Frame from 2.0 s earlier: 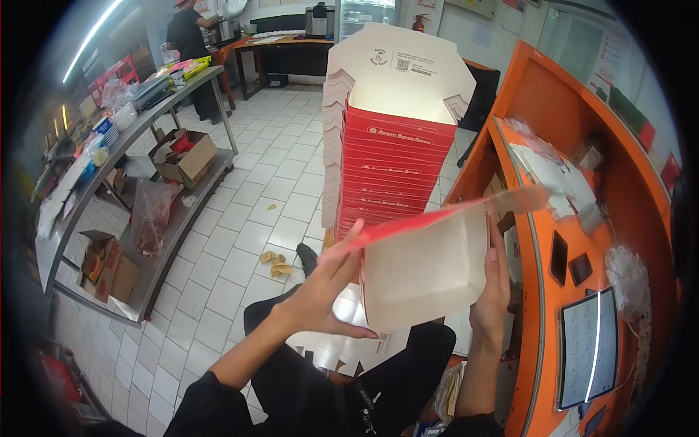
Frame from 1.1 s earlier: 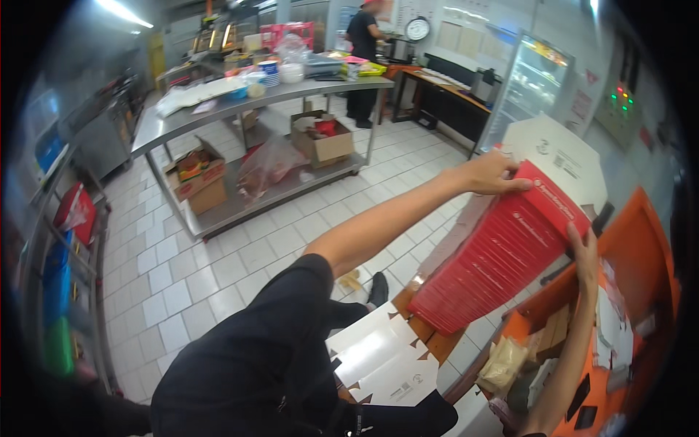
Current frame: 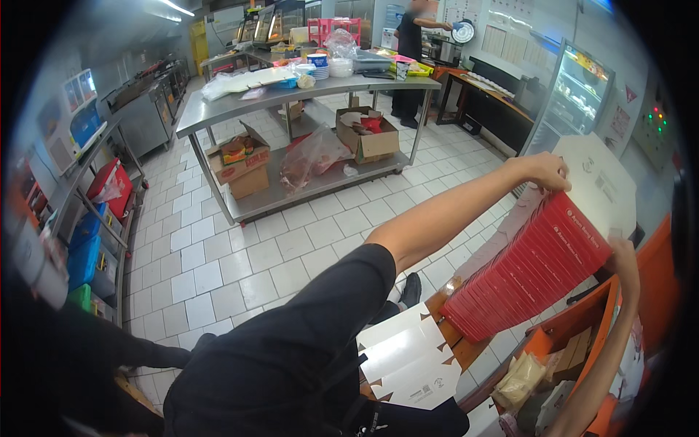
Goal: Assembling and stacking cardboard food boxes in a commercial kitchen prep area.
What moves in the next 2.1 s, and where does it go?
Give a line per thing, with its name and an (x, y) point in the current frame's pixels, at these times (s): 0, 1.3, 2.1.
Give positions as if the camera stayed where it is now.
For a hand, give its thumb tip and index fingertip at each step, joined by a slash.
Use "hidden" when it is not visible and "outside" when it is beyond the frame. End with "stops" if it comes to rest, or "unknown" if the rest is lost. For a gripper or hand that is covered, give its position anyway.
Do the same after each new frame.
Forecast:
red and white cardboard food box: (590, 202) (577, 203) (575, 193)
left hand: (561, 185)/(557, 168) (565, 181)/(554, 167) (413, 321)/(415, 308)
right hand: (603, 229)/(601, 246) (598, 218)/(594, 223) (537, 341)/(532, 349)

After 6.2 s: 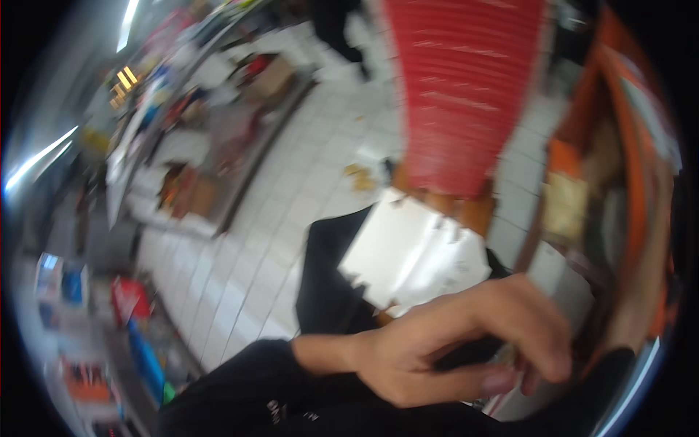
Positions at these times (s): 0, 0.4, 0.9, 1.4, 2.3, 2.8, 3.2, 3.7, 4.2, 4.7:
red and white cardboard food box: (413, 253) (413, 253) (413, 253) (413, 253) (413, 253) (413, 253) (415, 257) (403, 261) (422, 281) (484, 342)

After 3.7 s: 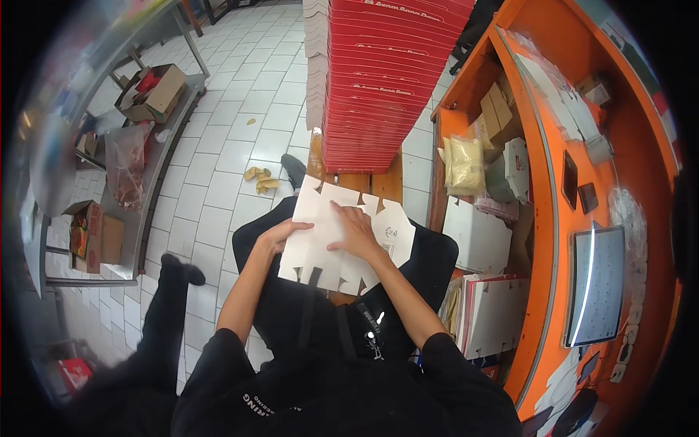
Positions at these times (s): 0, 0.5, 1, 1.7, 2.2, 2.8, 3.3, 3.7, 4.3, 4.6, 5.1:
red and white cardboard food box: (342, 238) (387, 236) (459, 261) (493, 233) (416, 234) (433, 234) (411, 245) (416, 239) (427, 249) (423, 254) (391, 222)
left hand: (311, 228)/(317, 222) (313, 252)/(303, 233) (364, 312)/(376, 258) (393, 218)/(391, 187) (356, 266)/(360, 249) (384, 287)/(400, 259) (393, 275)/(397, 252) (394, 285)/(413, 252) (391, 272)/(396, 229) (374, 245)/(367, 218) (341, 214)/(330, 184)
right hand: (331, 247)/(337, 201) (357, 285)/(360, 240) (409, 257)/(405, 246) (423, 247)/(406, 233) (368, 270)/(366, 259) (434, 244)/(417, 242) (428, 249)/(416, 243) (448, 246)/(433, 224) (417, 246)/(417, 228) (409, 255)/(410, 227) (427, 223)/(416, 204)

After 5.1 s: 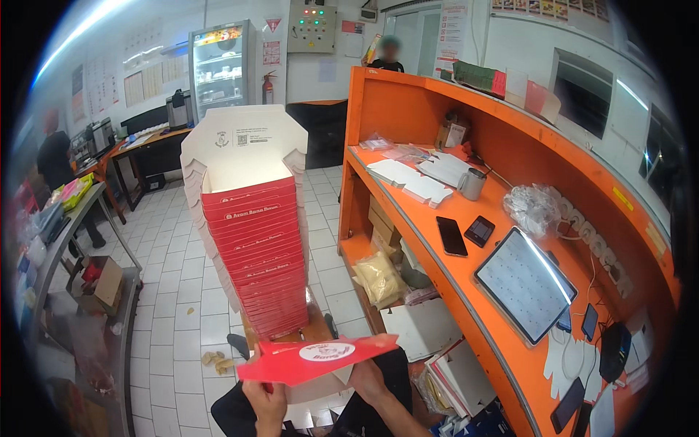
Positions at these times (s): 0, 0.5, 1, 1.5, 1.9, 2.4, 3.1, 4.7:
red and white cardboard food box: (317, 363) (334, 384) (349, 385) (332, 354) (308, 380) (324, 353) (346, 344) (329, 381)
left hand: (279, 372)/(262, 353) (303, 376)/(279, 350) (309, 382)/(280, 358) (293, 387)/(278, 384) (319, 371)/(311, 358) (334, 366)/(321, 353) (357, 395)/(357, 375) (318, 382)/(319, 368)
right hand: (354, 348)/(341, 338) (358, 359)/(353, 344) (363, 372)/(357, 359) (378, 340)/(375, 334) (386, 330)/(377, 333) (362, 348)/(369, 350) (380, 334)/(373, 324) (340, 374)/(338, 361)

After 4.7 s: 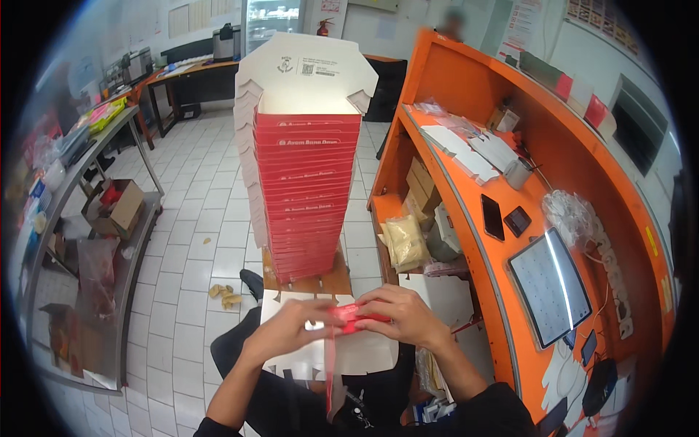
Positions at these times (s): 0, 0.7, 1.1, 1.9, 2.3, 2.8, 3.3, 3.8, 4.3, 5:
red and white cardboard food box: (349, 336) (367, 304) (343, 151) (308, 75) (310, 77) (301, 86) (301, 88) (311, 85) stops
red and white cardboard food box: (300, 339) (300, 339) (300, 339) (300, 339) (300, 339) (300, 339) (300, 339) (300, 339) (300, 339) (316, 337)
left hand: (338, 336)/(342, 321) (342, 363)/(318, 294) (312, 208)/(281, 128) (257, 100)/(261, 102) (256, 112)/(250, 116) (259, 89)/(254, 89) (272, 86)/(264, 88) (272, 87)/(264, 83) (236, 188)/(229, 162) (304, 320)/(299, 312)
right hand: (362, 331)/(362, 317) (419, 277)/(412, 249) (402, 216)/(407, 144) (336, 98)/(341, 104) (344, 110)/(358, 118) (339, 83)/(341, 95) (342, 80)/(342, 87) (285, 320)/(281, 297) (296, 325)/(288, 283) (321, 308)/(317, 297)

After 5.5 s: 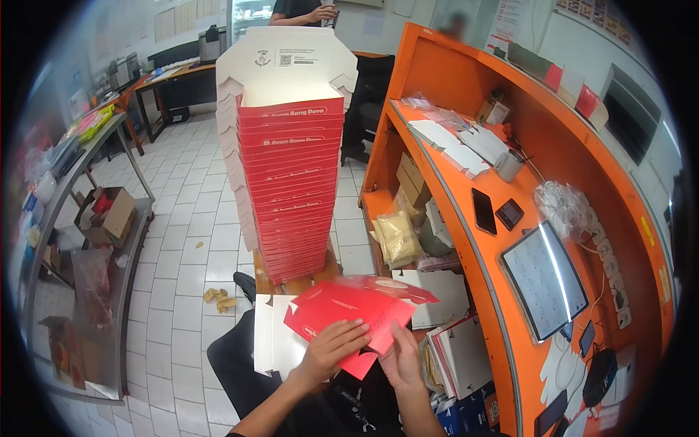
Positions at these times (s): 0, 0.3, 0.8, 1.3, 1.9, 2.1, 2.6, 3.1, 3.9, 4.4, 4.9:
red and white cardboard food box: (355, 317) (390, 318) (378, 319) (364, 300) (362, 318) (351, 305) (378, 319) (370, 301) (316, 300) (335, 298) (364, 288)
left hand: (357, 345)/(367, 330) (368, 351)/(368, 323) (363, 357)/(365, 326) (349, 356)/(368, 337) (320, 318)/(300, 289) (317, 310)/(294, 284) (332, 322)/(309, 295) (330, 322)/(316, 319) (346, 307)/(347, 299) (344, 310)/(342, 300) (344, 365)/(350, 348)
right hand: (402, 323)/(383, 309) (392, 322)/(382, 318) (385, 322)/(372, 317) (395, 309)/(398, 300) (398, 301)/(386, 288) (382, 300)/(370, 290) (412, 304)/(391, 281) (385, 298)/(379, 292) (420, 287)/(392, 302) (367, 295)/(362, 293) (385, 290)/(382, 281)

